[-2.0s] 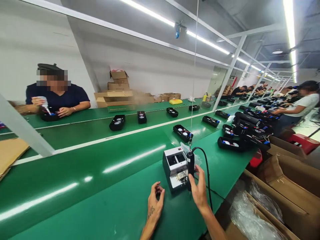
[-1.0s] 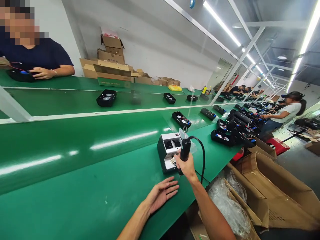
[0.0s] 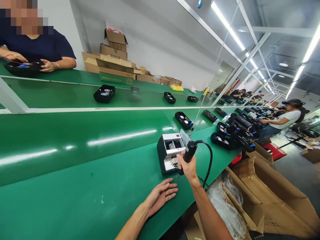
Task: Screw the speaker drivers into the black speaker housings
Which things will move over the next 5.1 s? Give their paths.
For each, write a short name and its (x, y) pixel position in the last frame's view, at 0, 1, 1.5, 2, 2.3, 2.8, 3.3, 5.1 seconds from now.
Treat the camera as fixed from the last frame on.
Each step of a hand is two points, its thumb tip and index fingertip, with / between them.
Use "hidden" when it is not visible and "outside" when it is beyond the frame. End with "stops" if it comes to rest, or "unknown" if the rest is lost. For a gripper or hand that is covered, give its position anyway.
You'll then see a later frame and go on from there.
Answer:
black corded electric screwdriver: (188, 155) (194, 160) (196, 153) (193, 161) (201, 155) (189, 157) (202, 163) (190, 158)
left hand: (170, 183)/(173, 179) (170, 183)/(175, 183) (171, 185)/(174, 181) (170, 182)/(176, 183) (172, 187)/(174, 188) (171, 184)/(176, 183) (175, 190)/(175, 191) unknown
right hand: (178, 153)/(183, 155) (183, 155)/(187, 155) (186, 148)/(191, 149) (183, 157)/(186, 155) (190, 151)/(194, 150) (178, 154)/(183, 154) (194, 158)/(196, 156) unknown

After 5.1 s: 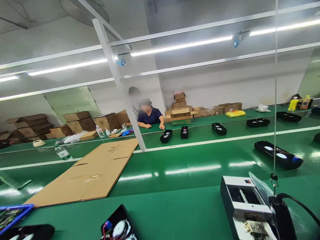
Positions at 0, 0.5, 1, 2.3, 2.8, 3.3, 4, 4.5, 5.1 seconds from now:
black speaker housing with two drivers: hidden (175, 231) outside outside outside outside outside outside (197, 228)

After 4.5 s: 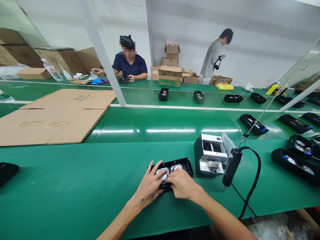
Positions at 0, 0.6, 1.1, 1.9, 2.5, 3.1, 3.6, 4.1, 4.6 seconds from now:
black corded electric screwdriver: (231, 167) (231, 167) (231, 167) (231, 167) (235, 166) (238, 176) (249, 172) (227, 160) (213, 171)
black speaker housing with two drivers: (170, 174) (169, 166) (169, 165) (169, 165) (168, 162) (167, 161) (169, 169) (169, 172) (174, 174)
left hand: (161, 188)/(169, 180) (163, 176)/(162, 167) (163, 175)/(156, 169) (165, 175)/(158, 172) (163, 164)/(159, 164) (163, 162)/(158, 164) (163, 179)/(158, 179) (164, 182)/(163, 183) (173, 187)/(167, 186)
right hand: (172, 186)/(167, 187) (168, 170)/(162, 166) (165, 174)/(163, 167) (165, 173)/(162, 167) (230, 168)/(241, 163) (226, 170)/(229, 166) (233, 163)/(237, 163) (213, 159)/(218, 158) (194, 169)/(199, 163)

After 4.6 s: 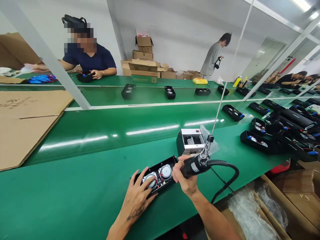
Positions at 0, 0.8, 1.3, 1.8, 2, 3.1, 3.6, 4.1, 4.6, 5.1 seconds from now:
black corded electric screwdriver: (193, 167) (191, 175) (222, 157) (200, 157) (194, 171) (164, 196) (195, 175) (207, 157) stops
left hand: (158, 191)/(151, 192) (156, 189)/(152, 192) (157, 187)/(153, 191) (157, 189)/(152, 191) (158, 192)/(152, 192) (156, 190)/(160, 185) (156, 188)/(149, 187) (150, 179)/(144, 183) (150, 188)/(150, 189) (149, 188)/(147, 189)
right hand: (175, 168)/(180, 160) (171, 173)/(174, 170) (200, 152)/(207, 149) (187, 157)/(192, 154) (175, 173)/(180, 164) (145, 199)/(149, 194) (180, 171)/(183, 163) (201, 176)/(209, 168) (169, 180)/(166, 182) (169, 183)/(165, 185)

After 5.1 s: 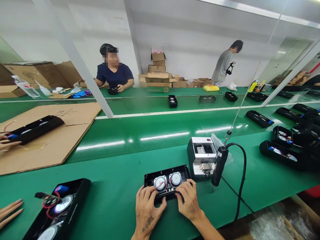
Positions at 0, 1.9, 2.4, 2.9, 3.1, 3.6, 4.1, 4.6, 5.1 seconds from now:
black speaker housing with two drivers: (167, 183) (167, 131) stops
black speaker housing with two drivers: (58, 212) (58, 212) (58, 212) (147, 203) (150, 200) (166, 186) (165, 186) (155, 190) (161, 189)
left hand: (160, 194)/(159, 194) (153, 148)/(153, 143) unknown

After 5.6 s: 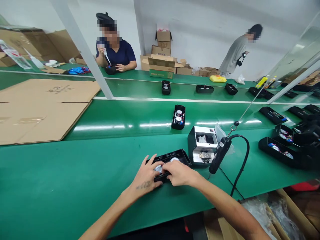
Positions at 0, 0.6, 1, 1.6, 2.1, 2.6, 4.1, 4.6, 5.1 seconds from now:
black corded electric screwdriver: (220, 155) (220, 155) (220, 155) (220, 155) (220, 155) (222, 164) hidden hidden (207, 165)
black speaker housing with two drivers: (167, 167) (166, 163) (166, 163) (165, 160) (170, 165) (171, 169) (164, 168) (165, 169) (166, 171)
left hand: (159, 183)/(162, 177) (161, 172)/(154, 170) (161, 172)/(154, 171) (160, 172)/(153, 171) (160, 179)/(158, 178) (163, 182)/(160, 182) (164, 183)/(166, 177) unknown
right hand: (169, 178)/(163, 175) (161, 173)/(157, 163) (160, 173)/(157, 163) (161, 171)/(156, 163) (202, 159)/(205, 153) (212, 159)/(216, 155) unknown

